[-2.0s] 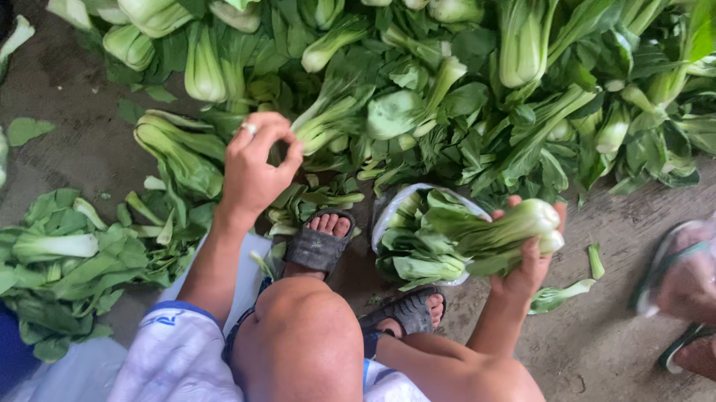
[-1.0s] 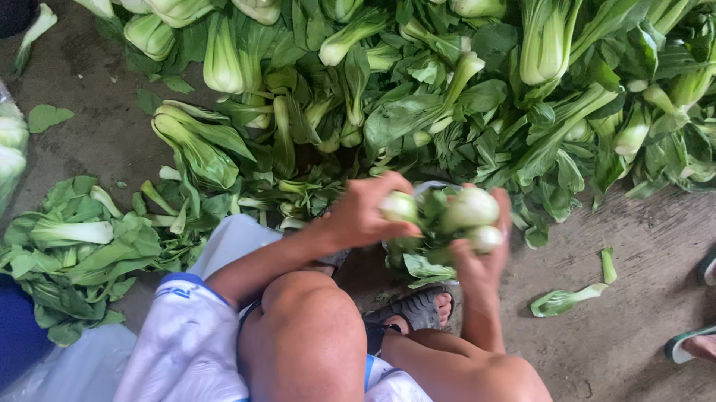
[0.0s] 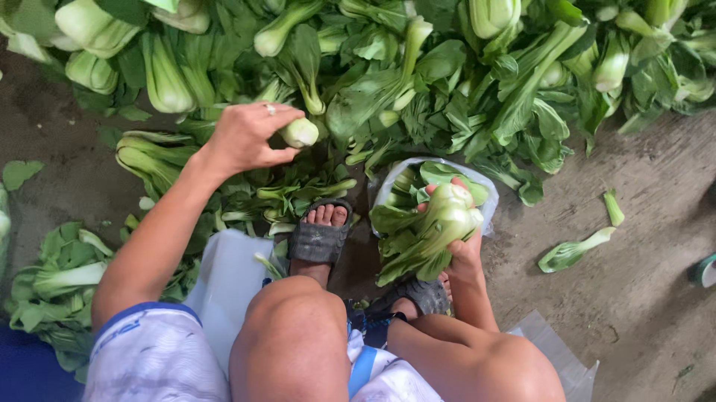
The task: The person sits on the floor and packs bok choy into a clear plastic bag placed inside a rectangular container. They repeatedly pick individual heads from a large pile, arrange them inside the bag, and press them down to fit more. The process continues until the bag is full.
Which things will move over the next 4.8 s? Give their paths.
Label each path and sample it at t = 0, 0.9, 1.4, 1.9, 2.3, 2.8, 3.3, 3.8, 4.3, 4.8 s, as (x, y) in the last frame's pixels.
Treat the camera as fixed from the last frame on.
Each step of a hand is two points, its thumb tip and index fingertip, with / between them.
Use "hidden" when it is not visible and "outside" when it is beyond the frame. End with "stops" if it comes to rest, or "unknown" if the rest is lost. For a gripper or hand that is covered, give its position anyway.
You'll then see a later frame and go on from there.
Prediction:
clear plastic bag of bok choy: (431, 201) (431, 201) (431, 201) (431, 201) (431, 201) (422, 214) (413, 216) stops
bunch of bok choy: (439, 229) (428, 214) (425, 224) (440, 222) (512, 272) (418, 238) (406, 241) (402, 246) (409, 246) (413, 219)
left hand: (293, 152)/(299, 117) (402, 241)/(396, 174) (392, 267)/(394, 184) (405, 244)/(416, 184) (379, 216)/(368, 207) (366, 233)/(363, 230) (354, 251)/(353, 242) (355, 266)/(359, 238) (367, 182)/(369, 180) (387, 164)/(385, 181)
right hand: (452, 243)/(455, 178) (412, 240)/(459, 188) (405, 255)/(447, 196) (414, 252)/(444, 199) (476, 299)/(527, 252) (394, 256)/(397, 215) (386, 255)/(385, 215) (387, 259)/(378, 220) (385, 267)/(391, 215) (384, 219)/(401, 178)

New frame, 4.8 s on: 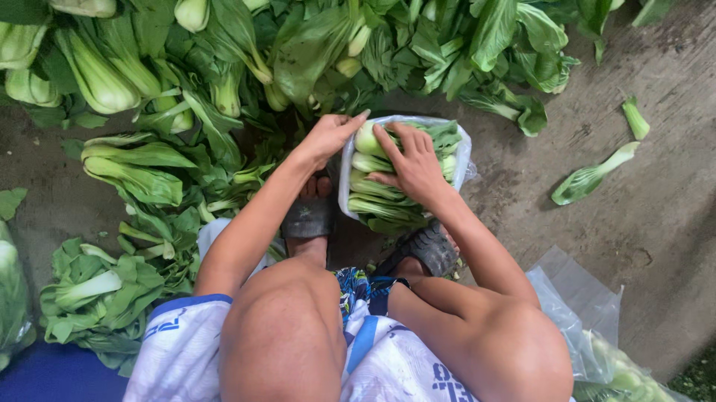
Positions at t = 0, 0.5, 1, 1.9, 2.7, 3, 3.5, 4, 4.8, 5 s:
clear plastic bag of bok choy: (403, 170) (403, 165) (399, 149) stops
bunch of bok choy: (394, 168) (391, 173) (384, 156) (384, 156) (384, 156) (384, 156) (384, 156) (384, 156) (384, 156) hidden
large bok choy bunch: (134, 170) (134, 170) (134, 170) (302, 148) (453, 192) (436, 193) (430, 217) (438, 221) (438, 222) (419, 203)
small bok choy head: hidden hidden hidden (214, 71) (214, 71) (221, 78) (195, 159) (418, 175) (435, 177) (429, 157)
small bok choy head: hidden hidden (239, 47) (239, 47) (239, 47) (239, 47) (239, 47) (239, 47) (286, 111) (356, 162)
left hand: (364, 113)/(367, 132) (369, 117)/(363, 115) (91, 112)/(53, 137) (347, 167)/(327, 112) (233, 91)/(200, 77) (245, 106)/(222, 91) (247, 176)/(206, 147) (302, 122)/(310, 97) (291, 139)/(285, 101) (354, 165)/(359, 136)
right hand: (368, 174)/(376, 125) (377, 160)/(366, 132) (390, 142)/(387, 120) (398, 177)/(392, 142) (480, 190)/(479, 135) (447, 208)/(457, 147) (430, 248)/(419, 179) (483, 210)/(462, 126) (480, 222)/(473, 130) (435, 224)/(450, 128)

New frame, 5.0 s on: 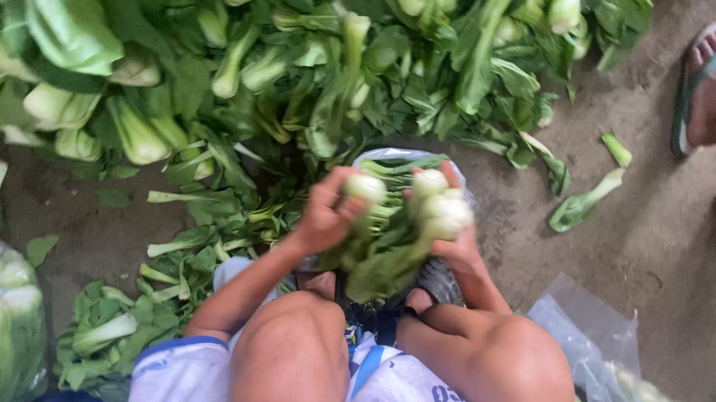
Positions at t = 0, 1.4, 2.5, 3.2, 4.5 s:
clear plastic bag of bok choy: (405, 184) (375, 212) (379, 216) (389, 225) (403, 221)
large bok choy bunch: (423, 232) (440, 236) (452, 246) (455, 257) (491, 241)
left hand: (361, 198)/(365, 174) (416, 258)/(432, 206) (415, 262)/(438, 213) (433, 275)/(446, 233) (474, 90)/(463, 67)
right hand: (438, 248)/(445, 165) (438, 236)/(437, 244) (429, 262)/(435, 256) (449, 243)/(444, 234) (457, 217)/(456, 209)

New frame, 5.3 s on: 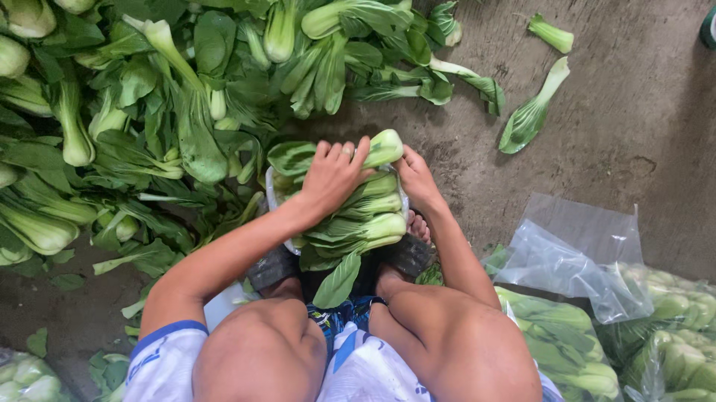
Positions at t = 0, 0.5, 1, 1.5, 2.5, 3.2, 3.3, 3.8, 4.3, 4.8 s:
clear plastic bag of bok choy: (341, 207) (338, 201) (328, 205) (327, 180) (344, 172) (330, 167) (323, 168) (246, 175) stops
slender bok choy head: (352, 154) (346, 163) (331, 145) (331, 145) (331, 145) (331, 145) (331, 145) (331, 145) hidden hidden
bunch of bok choy: hidden hidden hidden hidden hidden hidden hidden (219, 110) (211, 91) (205, 120)
left hand: (371, 172)/(367, 134) (364, 171)/(362, 146) (303, 154)/(301, 143) (314, 129)/(307, 121) (318, 225)/(306, 207) (308, 206)/(307, 201) (308, 204)/(306, 199) (204, 150)/(200, 140) (208, 117)/(198, 106) (196, 156)/(206, 141)
right hand: (393, 154)/(385, 154) (393, 149)/(398, 150) (380, 153)/(381, 142) (397, 124)/(405, 109) (421, 193)/(422, 167) (411, 187)/(414, 182) (411, 183)/(415, 179) (395, 160)/(415, 149) (273, 161)/(279, 139) (267, 174)/(265, 153)

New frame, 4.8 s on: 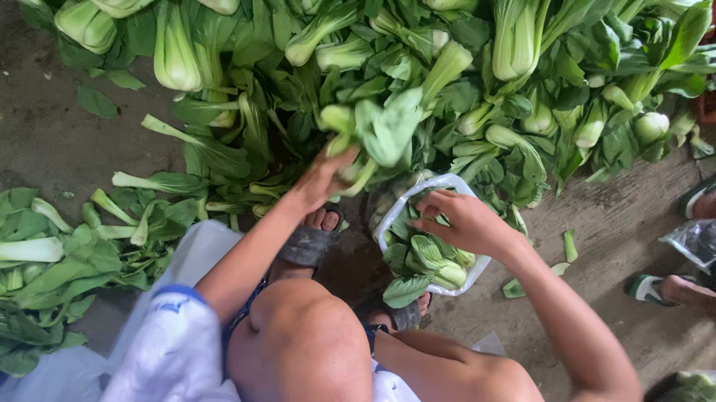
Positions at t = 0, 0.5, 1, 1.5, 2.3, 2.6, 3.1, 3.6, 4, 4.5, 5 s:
bunch of bok choy: (367, 136) (286, 173) (395, 186) (452, 246) (464, 266) (450, 245) (447, 254) (418, 244) (422, 244) (424, 260) (537, 323)
pair of small bok choy heads: hidden hidden hidden (324, 159) (359, 168) (373, 205) (400, 223) hidden hidden hidden hidden
left hand: (353, 159)/(345, 144) (298, 211)/(290, 167) (342, 174)/(346, 136) (325, 164)/(320, 147) (368, 185)/(360, 159) (397, 233)/(378, 195) (405, 259)/(414, 203) (414, 264)/(413, 197) (399, 273)/(422, 202) (401, 276)/(444, 215) (415, 219)/(410, 201)
right hand: (418, 227)/(421, 210) (365, 211)/(356, 156) (391, 198)/(389, 139) (477, 257)/(457, 192) (459, 300)/(478, 219) (412, 266)/(476, 214) (413, 276)/(467, 221) (400, 282)/(461, 218) (401, 292)/(480, 218) (393, 293)/(450, 225) (491, 333)/(546, 280)

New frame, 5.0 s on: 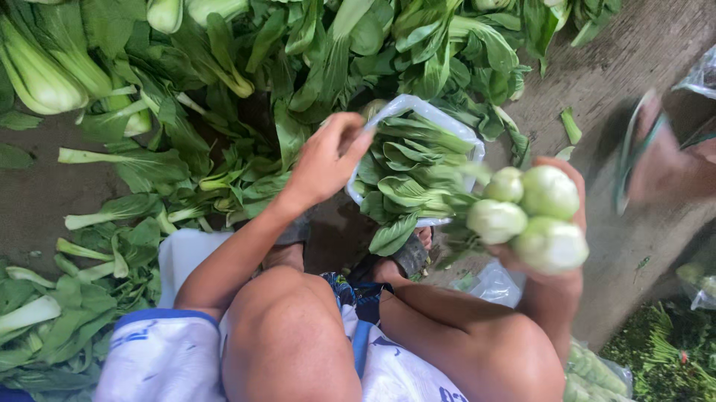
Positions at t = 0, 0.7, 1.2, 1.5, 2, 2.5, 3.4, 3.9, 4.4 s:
clear plastic bag of bok choy: (416, 162) (414, 167) (412, 170) (408, 176) (411, 174) (395, 160) stops
bunch of bok choy: (526, 214) (398, 196) (400, 195) (395, 201) (396, 202) (389, 189) stops
pair of long bok choy heads: hidden hidden hidden hidden (465, 37) outside (457, 50) (555, 58) (515, 90)
small leafy bok choy heads: hidden hidden hidden hidden hidden (331, 9) (259, 136) (176, 144) (248, 182)
left hand: (370, 146)/(362, 127) (349, 220)/(347, 210) (352, 219)/(336, 217) (347, 203)/(338, 186) (366, 155)/(366, 135) (363, 31)/outside (263, 132)/(233, 123) (208, 144)/(185, 132) (253, 200)/(251, 166)
right hand: (474, 242)/(524, 164) (371, 209)/(375, 161) (362, 207)/(371, 161) (359, 208)/(360, 166) (367, 225)/(363, 165) outside (442, 73)/(448, 5) (619, 36)/outside (555, 67)/(558, 30)

